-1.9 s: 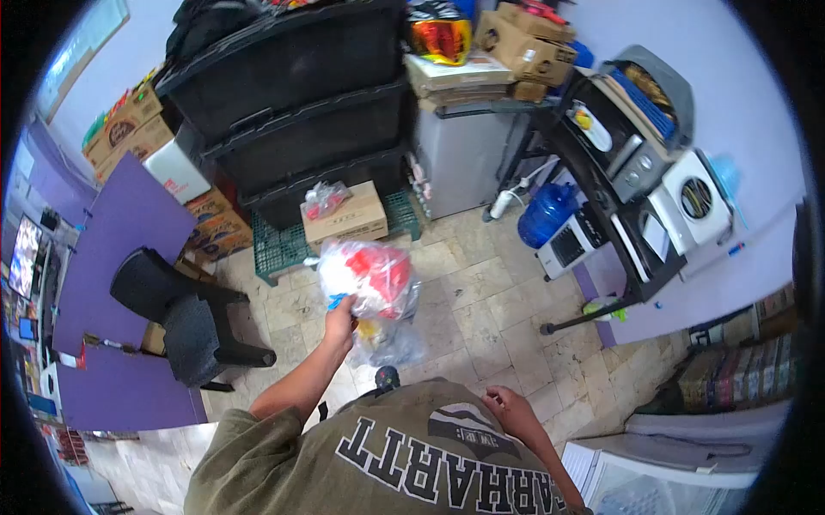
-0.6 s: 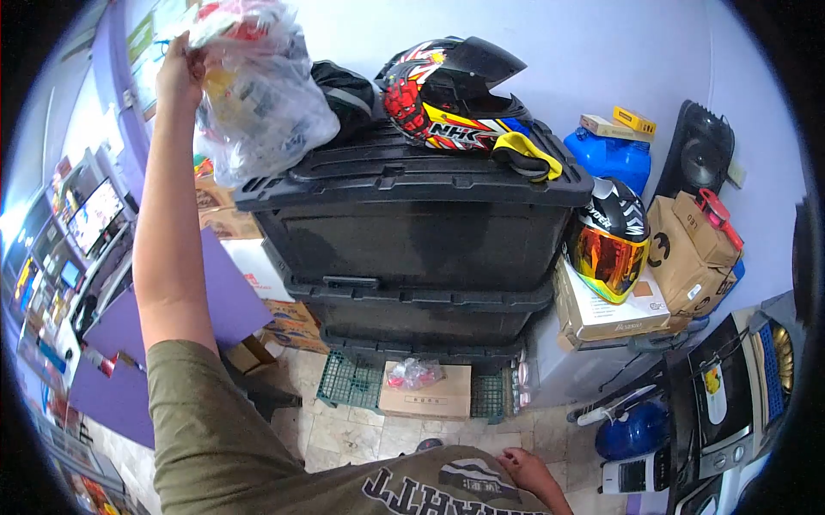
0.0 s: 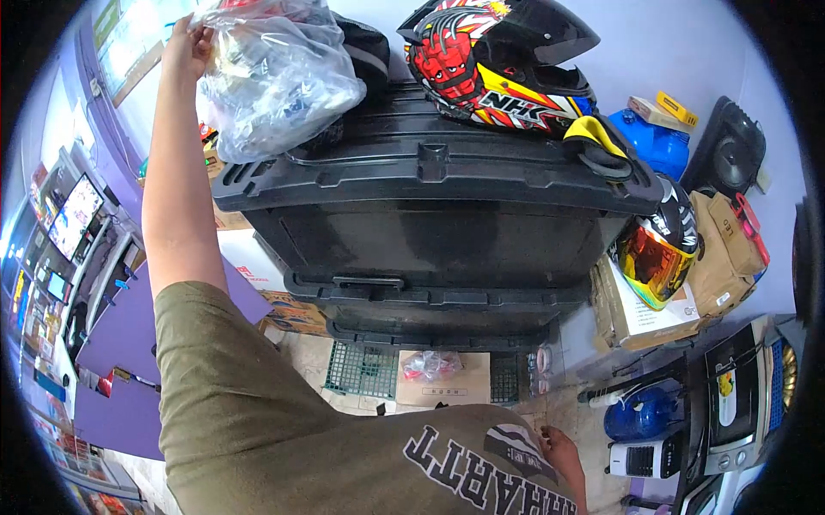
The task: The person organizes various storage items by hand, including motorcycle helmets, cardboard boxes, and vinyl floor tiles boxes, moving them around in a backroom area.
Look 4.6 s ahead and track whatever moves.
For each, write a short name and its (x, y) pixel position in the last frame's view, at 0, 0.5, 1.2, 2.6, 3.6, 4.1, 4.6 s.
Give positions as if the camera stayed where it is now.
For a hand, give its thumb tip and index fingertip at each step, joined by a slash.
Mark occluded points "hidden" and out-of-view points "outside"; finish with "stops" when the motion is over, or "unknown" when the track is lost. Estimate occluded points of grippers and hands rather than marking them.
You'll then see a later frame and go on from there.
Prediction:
clear plastic bag of items: (277, 77) (282, 72) (268, 72) (261, 81) stops
gray and yellow cloth: (597, 145) (597, 145) (597, 145) (597, 145) (665, 370) (623, 487) (678, 425)
left hand: (188, 15)/(201, 23) (209, 21)/(219, 43) (218, 71)/(192, 65) (339, 184)/(338, 153) (703, 409)/(704, 403) (640, 499)/(650, 488) (646, 348)/(658, 329)
right hand: (536, 440)/(544, 429) (518, 422)/(526, 407) (520, 429)/(529, 413) (526, 428)/(537, 419) (577, 509)/(586, 499) (621, 497)/(634, 479) (702, 415)/(699, 416)

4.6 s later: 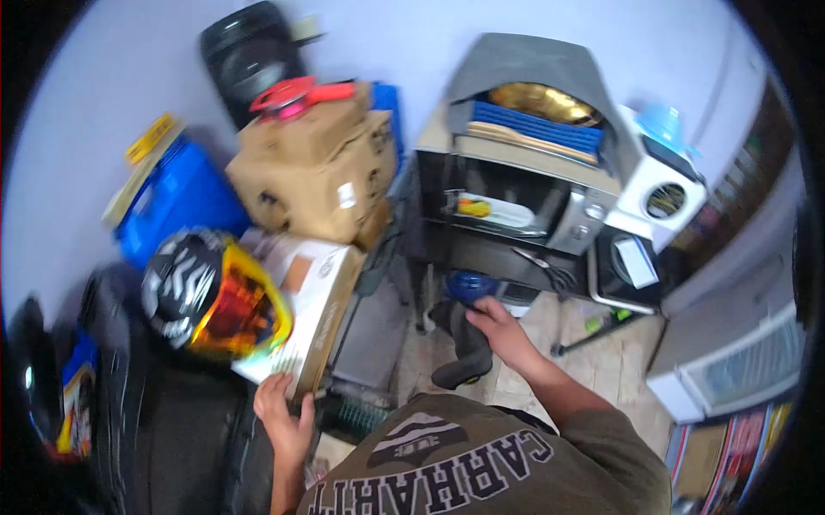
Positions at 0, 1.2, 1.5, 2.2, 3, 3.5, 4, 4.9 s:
gray and yellow cloth: (462, 342) (588, 2) outside (542, 72) stops
left hand: (308, 399)/(289, 378) (319, 374)/(312, 348) (327, 380)/(320, 363) (326, 375)/(320, 365) unknown
right hand: (470, 312)/(469, 313) outside outside (604, 81)/(614, 70) (567, 91)/(568, 65) (566, 58)/(572, 48) (547, 52)/(549, 45) (336, 311)/(313, 267)

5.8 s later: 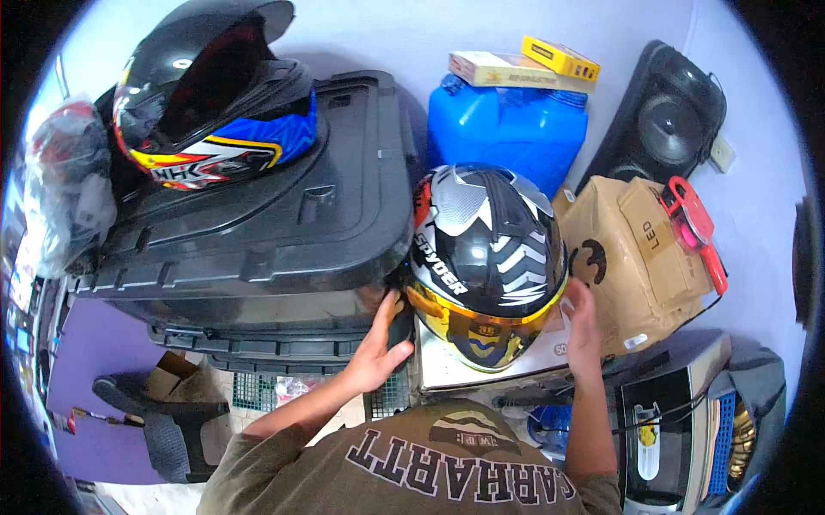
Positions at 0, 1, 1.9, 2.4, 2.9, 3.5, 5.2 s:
Spyder helmet with orange mirrored visor: (487, 264) hidden hidden hidden (243, 70) (276, 104) (267, 104)
NHK multicolor helmet with dark visor: (213, 100) (213, 100) (149, 134) (129, 175) stops
left hand: (414, 347)/(389, 294) outside/(625, 496) (132, 244)/(115, 142) (101, 288)/(63, 206) (104, 288)/(94, 120) (204, 130)/(187, 112) unknown

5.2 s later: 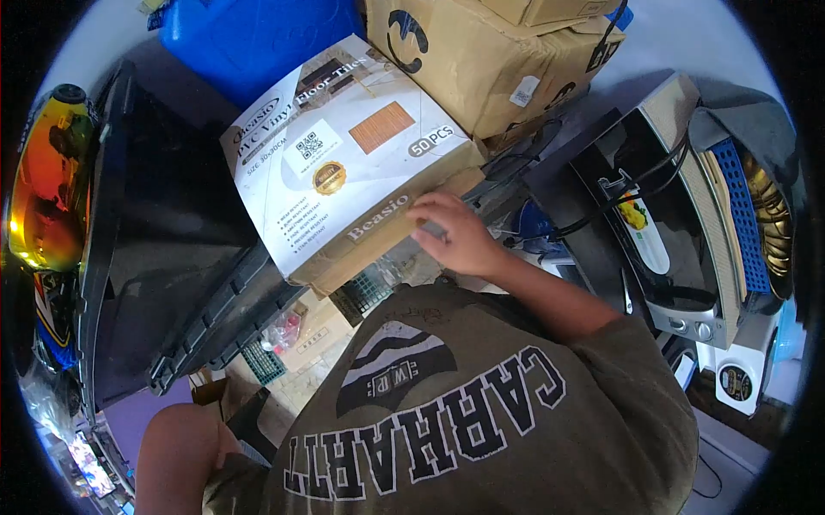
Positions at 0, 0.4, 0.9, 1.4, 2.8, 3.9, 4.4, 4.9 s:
white Beasio vinyl floor tiles box: (342, 154) (342, 154) (348, 144) (337, 135) (346, 143) (343, 151) stops

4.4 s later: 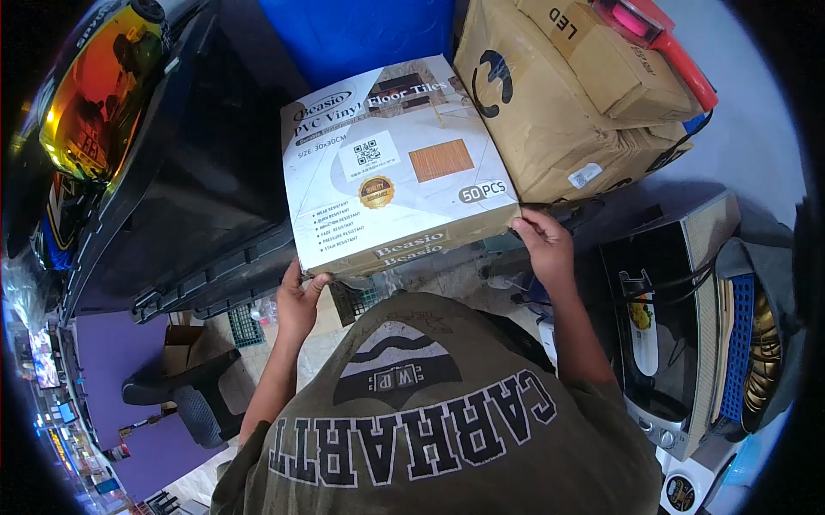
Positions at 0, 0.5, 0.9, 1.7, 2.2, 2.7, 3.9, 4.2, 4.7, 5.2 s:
white Beasio vinyl floor tiles box: (393, 161) (394, 161) (396, 161) (396, 156) (397, 156) (394, 157) (401, 154) (408, 152) (391, 161) (393, 159)
left hand: (325, 276)/(312, 255) (328, 277)/(310, 253) (330, 278)/(311, 253) (329, 276)/(310, 250) (328, 275)/(301, 244) (335, 278)/(281, 230) (341, 277)/(306, 228) (345, 286)/(298, 231) (332, 283)/(293, 235) (297, 413)/(296, 396)
right hand: (517, 220)/(519, 208) (511, 229)/(510, 215) (516, 225)/(515, 217) (515, 216)/(518, 212) (518, 211)/(511, 219) (509, 219)/(512, 206) (480, 237)/(509, 211) (482, 232)/(496, 214) (474, 262)/(514, 245) (506, 416)/(521, 408)

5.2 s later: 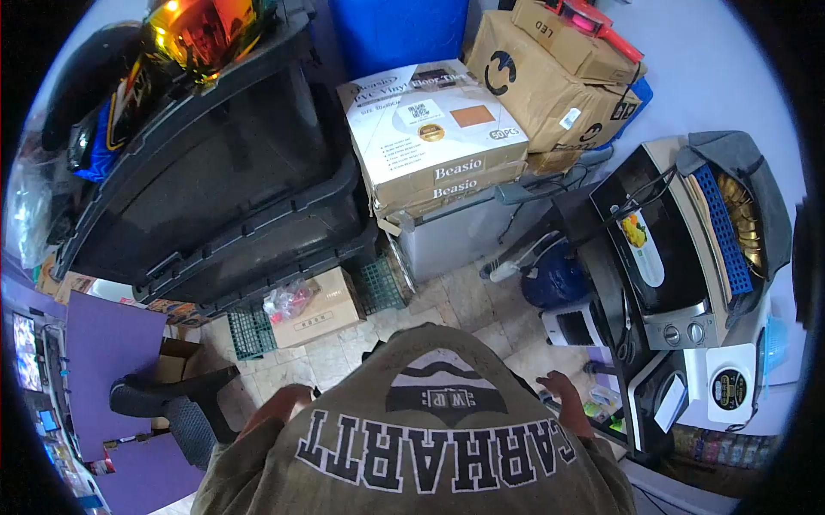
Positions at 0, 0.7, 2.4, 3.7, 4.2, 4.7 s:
left hand: (316, 406)/(312, 390) (480, 389)/(479, 364) unknown
right hand: (534, 384)/(545, 377) (567, 417)/(572, 397) (499, 177)/(517, 167) (492, 194)/(501, 173) (501, 199)/(508, 178) (497, 188)/(507, 171)

